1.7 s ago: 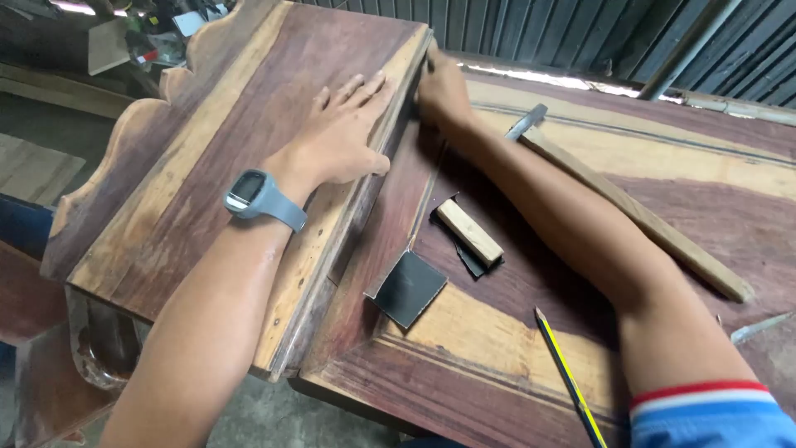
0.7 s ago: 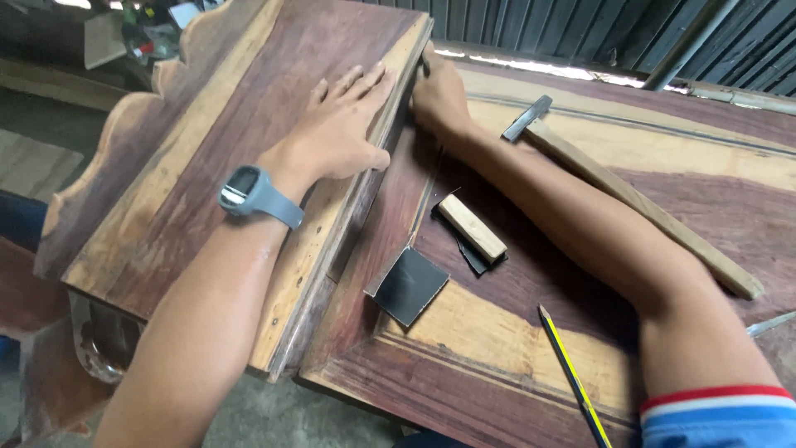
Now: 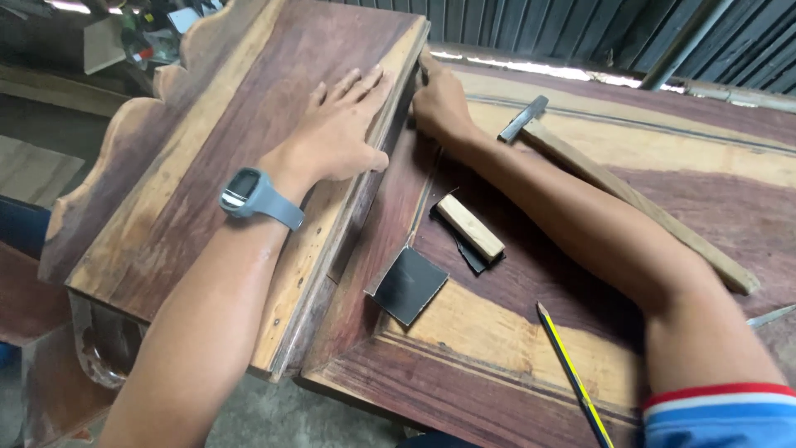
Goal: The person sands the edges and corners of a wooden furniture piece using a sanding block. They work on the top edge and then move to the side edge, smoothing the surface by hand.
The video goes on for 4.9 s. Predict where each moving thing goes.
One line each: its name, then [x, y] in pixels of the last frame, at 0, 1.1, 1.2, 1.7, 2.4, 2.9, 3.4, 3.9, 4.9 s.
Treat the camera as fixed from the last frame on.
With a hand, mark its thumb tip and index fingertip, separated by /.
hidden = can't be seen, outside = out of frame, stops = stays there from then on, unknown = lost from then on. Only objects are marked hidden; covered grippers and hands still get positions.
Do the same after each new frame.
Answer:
small dark piece of sandpaper: [422, 76] [419, 75] [419, 74] [416, 90] [411, 89] [406, 116] [449, 97] [431, 112] [410, 129]
left hand: [378, 161]/[389, 72] [378, 160]/[390, 72] [377, 160]/[390, 72] [377, 171]/[387, 75] [379, 161]/[392, 74] [376, 158]/[410, 80] [433, 135]/[457, 91] [372, 101]/[425, 47] [388, 118]/[390, 138]
right hand: [421, 79]/[410, 56] [425, 94]/[399, 83] [429, 99]/[403, 86] [408, 90]/[411, 80] [426, 111]/[406, 87] [427, 150]/[399, 113] [483, 144]/[481, 154] [578, 83]/[597, 83] [559, 114]/[579, 85]

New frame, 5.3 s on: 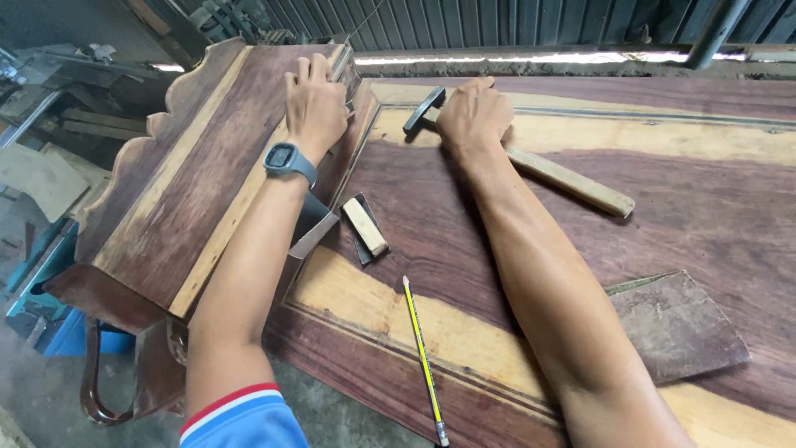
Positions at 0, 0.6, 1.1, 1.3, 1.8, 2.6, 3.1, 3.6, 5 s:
small dark piece of sandpaper: [348, 109] [327, 200] [390, 157] hidden hidden hidden [357, 102] [322, 128] [353, 107]
folded sandpaper sheet: [313, 227] [316, 259] [380, 282] stops
left hand: [336, 105]/[335, 105] [320, 197]/[308, 200] [386, 159]/[383, 175] [330, 132]/[322, 127] [365, 96]/[355, 79] [322, 53]/[305, 85] [296, 162]/[297, 116] [309, 158]/[313, 109] [296, 153]/[307, 101]
right hand: [469, 100]/[493, 78] [464, 99]/[482, 81] [466, 94]/[482, 97] [462, 95]/[469, 111] [465, 109]/[465, 115] [303, 153]/[326, 129] [353, 115]/[354, 110] [308, 118]/[326, 108] [361, 113]/[355, 110]

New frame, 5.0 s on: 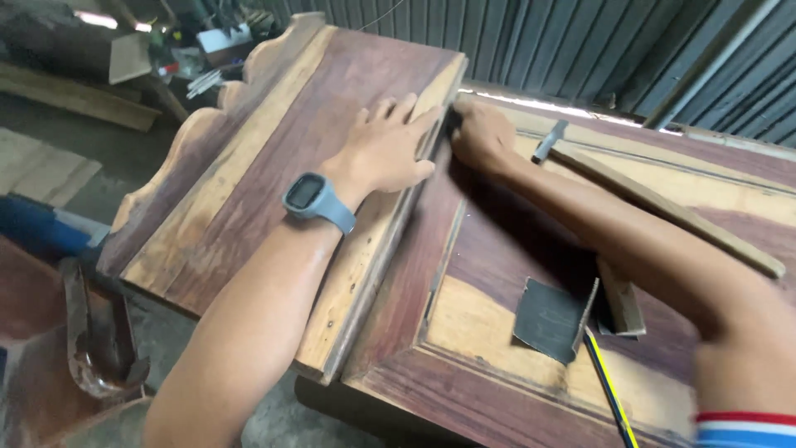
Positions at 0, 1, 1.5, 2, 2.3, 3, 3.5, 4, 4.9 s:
small dark piece of sandpaper: [453, 119] [440, 147] [432, 147] [440, 143] [449, 119] [458, 102] [463, 84] [455, 106] [431, 153]
left hand: [426, 164]/[441, 106] [424, 163]/[436, 104] [421, 163]/[433, 106] [426, 168]/[436, 104] [427, 166]/[435, 108] [421, 164]/[432, 103] [424, 167]/[433, 104] [421, 166]/[433, 103] [429, 138]/[431, 108]
right hand: [465, 128]/[450, 122] [453, 163]/[448, 153] [437, 156]/[435, 165] [441, 148]/[449, 105] [450, 126]/[449, 124] [470, 113]/[451, 105] [470, 99]/[454, 72] [466, 111]/[445, 108] [441, 165]/[439, 149]

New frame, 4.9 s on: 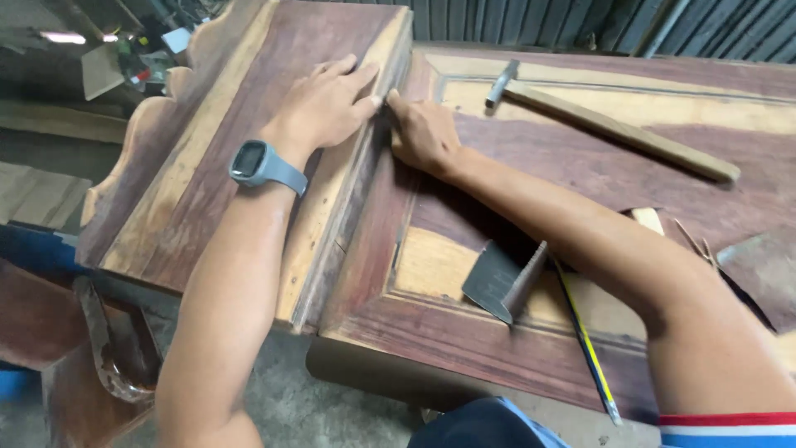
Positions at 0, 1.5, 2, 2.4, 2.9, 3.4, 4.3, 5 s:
small dark piece of sandpaper: [388, 115] [384, 103] [390, 127] [391, 127] [391, 126] [381, 157] [377, 141] hidden
left hand: [376, 96]/[377, 67] [376, 114]/[378, 97] [370, 134]/[389, 124] [380, 138]/[388, 132] [376, 150]/[380, 135] [355, 178]/[386, 147] [367, 151]/[379, 149] [400, 85]/[405, 85]
right hand: [400, 125]/[395, 109] [527, 73]/[503, 81] [535, 70]/[514, 78] [535, 69]/[514, 74] [534, 63]/[514, 66] [527, 62]/[510, 64] [532, 62]/[512, 66] [533, 61]/[515, 67]

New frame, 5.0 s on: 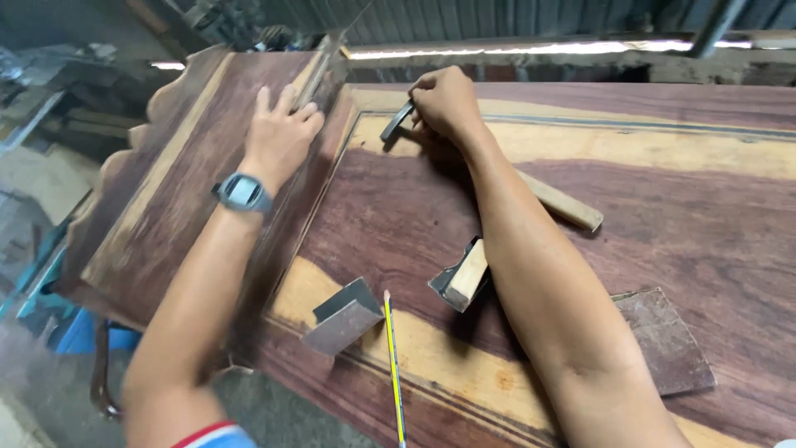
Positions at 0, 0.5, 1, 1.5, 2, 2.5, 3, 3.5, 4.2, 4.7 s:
small dark piece of sandpaper: hidden hidden hidden [268, 182] [322, 88] [273, 175] [315, 104] [284, 176] [238, 172] [285, 132]
left hand: [303, 123]/[313, 122] [306, 129]/[313, 124] [279, 157]/[296, 153] [258, 194]/[273, 189] [319, 103]/[327, 102] [267, 185]/[280, 185] [308, 122]/[320, 122] [287, 191]/[293, 187] [250, 191]/[240, 190] [253, 146]/[256, 130]
right hand: [420, 94]/[404, 101] [419, 99]/[406, 104] [419, 94]/[407, 98] [425, 104]/[411, 105] [423, 100]/[415, 100] [425, 99]/[415, 99] [425, 101]/[415, 102] [424, 97]/[416, 98] [246, 157]/[272, 169] [217, 97]/[232, 135]

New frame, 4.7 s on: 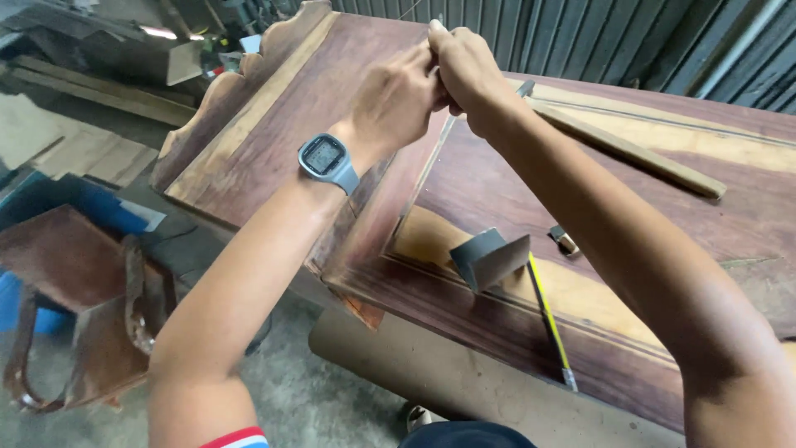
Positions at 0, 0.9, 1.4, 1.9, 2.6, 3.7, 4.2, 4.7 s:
small dark piece of sandpaper: [424, 88] [450, 64] [444, 81] [439, 90] [447, 65] [447, 69] stops
left hand: [438, 84]/[448, 69] [365, 96]/[368, 82] [365, 86]/[369, 90] [368, 88]/[350, 105] [365, 91]/[357, 101] [363, 85]/[366, 82] stops
right hand: [434, 26]/[443, 64] [445, 73]/[444, 80] [442, 85]/[449, 88] [441, 95]/[436, 91] [451, 67]/[446, 60] [444, 67]/[440, 64] [445, 71]/[441, 57] [452, 66]/[444, 45]

